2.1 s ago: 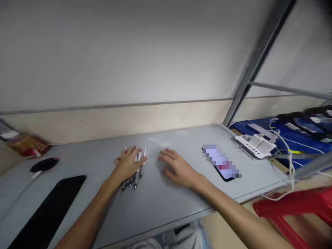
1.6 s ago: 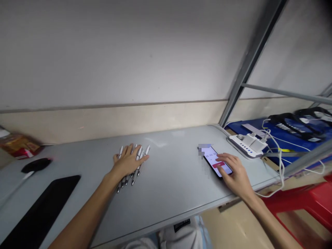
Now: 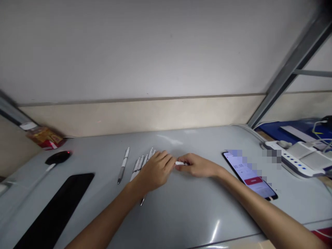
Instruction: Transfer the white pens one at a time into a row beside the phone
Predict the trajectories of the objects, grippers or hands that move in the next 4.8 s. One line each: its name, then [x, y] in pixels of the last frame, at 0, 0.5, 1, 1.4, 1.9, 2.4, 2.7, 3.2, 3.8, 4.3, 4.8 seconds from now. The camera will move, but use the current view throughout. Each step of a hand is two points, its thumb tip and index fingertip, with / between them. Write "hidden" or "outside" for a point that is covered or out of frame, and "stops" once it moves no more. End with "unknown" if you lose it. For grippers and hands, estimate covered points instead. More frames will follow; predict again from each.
white pen with grey grip: [175, 163] [176, 166] [179, 167] [176, 165] [177, 162] [177, 163] [177, 163] [175, 162] [176, 154] [173, 155] [175, 162]
left hand: [172, 165]/[172, 166] [164, 170]/[169, 175] [171, 169]/[173, 174] [170, 165]/[171, 173] [174, 165]/[175, 166] [174, 164]/[173, 169] [174, 166]/[174, 168] [173, 164]/[173, 170] [168, 159]/[176, 156] [169, 158]/[176, 154] [174, 164]/[174, 167]
right hand: [177, 168]/[183, 174] [178, 171]/[183, 171] [181, 170]/[185, 180] [180, 168]/[183, 169] [180, 165]/[180, 163] [181, 165]/[178, 162] [183, 165]/[179, 162] [180, 163]/[176, 161] [189, 154]/[186, 152] [191, 149]/[188, 152] [180, 164]/[176, 162]

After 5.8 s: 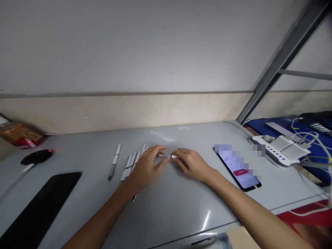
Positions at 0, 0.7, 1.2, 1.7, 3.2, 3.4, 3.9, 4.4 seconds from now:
white pen with grey grip: [168, 156] [169, 159] [176, 171] [172, 166] [195, 148] stops
white pen with grey grip: [135, 197] hidden hidden hidden [142, 178] [147, 176] [150, 176] [150, 176]
white pen with grey grip: hidden hidden hidden hidden hidden [141, 175] [142, 181] [142, 181]
left hand: [167, 158]/[167, 152] [169, 162]/[169, 160] [165, 167]/[168, 172] [162, 165]/[164, 172] [148, 153]/[140, 149] [148, 152]/[139, 151] [148, 153]/[143, 149] [148, 152]/[150, 148]
right hand: [175, 159]/[172, 160] [172, 162]/[171, 162] [177, 169]/[180, 182] [173, 168]/[182, 177] [193, 136]/[191, 129] [193, 136]/[190, 130] [194, 135]/[192, 130] [195, 135]/[193, 130]

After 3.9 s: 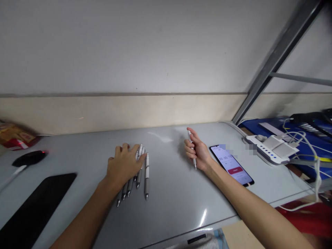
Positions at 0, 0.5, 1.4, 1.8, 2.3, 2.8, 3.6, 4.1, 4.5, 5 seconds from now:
white pen with grey grip: [192, 149] [193, 149] [193, 150] [193, 150] [193, 163] [188, 150] stops
white pen with grey grip: [147, 176] [147, 176] [147, 176] [147, 177] [146, 178] [146, 176] [163, 154] [166, 163] [166, 161] [165, 157]
left hand: [145, 153]/[140, 149] [145, 153]/[147, 148] [146, 154]/[147, 152] [152, 157]/[151, 157] [152, 163]/[153, 161] [150, 162]/[154, 157] [160, 157]/[161, 156] [161, 161]/[159, 169] [159, 162]/[160, 168] [163, 159]/[162, 163]

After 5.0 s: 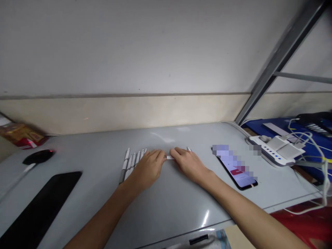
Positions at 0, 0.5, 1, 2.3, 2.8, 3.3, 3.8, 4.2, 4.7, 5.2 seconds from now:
white pen with grey grip: [167, 157] [166, 156] [167, 153] [166, 154] [165, 153] [167, 152] [168, 153] [168, 156] [172, 162] [177, 148]
left hand: [164, 159]/[164, 162] [165, 159]/[166, 159] [164, 157]/[168, 155] [165, 157]/[167, 159] [161, 152]/[163, 151] [160, 151]/[162, 157] [160, 153]/[162, 153] [159, 155]/[162, 158] [161, 161]/[165, 165] [162, 158]/[162, 156]
right hand: [175, 158]/[173, 159] [171, 160]/[169, 155] [178, 155]/[174, 155] [172, 156]/[169, 155] [173, 155]/[171, 155] [175, 154]/[172, 154] [174, 155]/[171, 154] [174, 159]/[170, 159] [173, 162]/[170, 170] [184, 146]/[184, 141]

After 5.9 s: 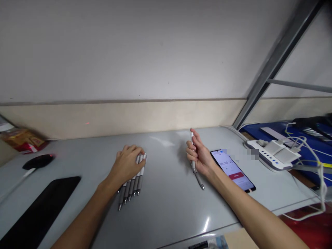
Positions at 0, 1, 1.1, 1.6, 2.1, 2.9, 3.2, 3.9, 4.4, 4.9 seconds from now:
white pen with grey grip: [193, 151] [191, 151] [191, 151] [199, 164] [197, 170] [203, 185] stops
white pen with grey grip: [142, 174] [143, 172] [144, 172] [147, 170] [147, 170] [155, 166] [164, 165] [167, 158] [164, 157] [164, 157]
left hand: [144, 159]/[144, 156] [152, 160]/[152, 159] [152, 160]/[152, 160] [153, 164]/[154, 161] [153, 164]/[155, 161] [157, 164]/[160, 159] [165, 163]/[167, 163] [157, 159]/[157, 166] [158, 159]/[159, 163] [159, 160]/[160, 160]
right hand: [193, 137]/[191, 131] [191, 137]/[189, 135] [191, 138]/[187, 134] [193, 147]/[192, 151] [194, 153]/[192, 155] [189, 148]/[187, 146] [170, 167]/[166, 162] [177, 152]/[180, 165] [175, 156]/[173, 159] [175, 158]/[173, 157]

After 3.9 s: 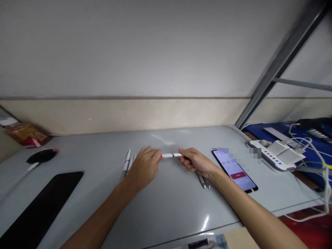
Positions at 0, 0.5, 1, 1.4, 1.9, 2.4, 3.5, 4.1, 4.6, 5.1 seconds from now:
white pen with grey grip: [169, 156] [166, 155] [166, 155] [167, 157] [168, 156] [166, 149] [168, 153] stops
left hand: [159, 156]/[159, 163] [161, 157]/[161, 161] [161, 158]/[162, 158] [160, 157]/[160, 161] [161, 156]/[161, 161] [156, 153]/[162, 151] [160, 156]/[162, 157] [160, 157]/[163, 158] [160, 157]/[163, 158] [159, 157]/[161, 160]
right hand: [180, 150]/[183, 163] [178, 154]/[175, 156] [177, 156]/[175, 155] [177, 155]/[175, 159] [177, 158]/[175, 158] [188, 148]/[183, 146] [178, 159]/[176, 151] [178, 159]/[178, 155] [178, 160]/[176, 153] [178, 158]/[173, 155]

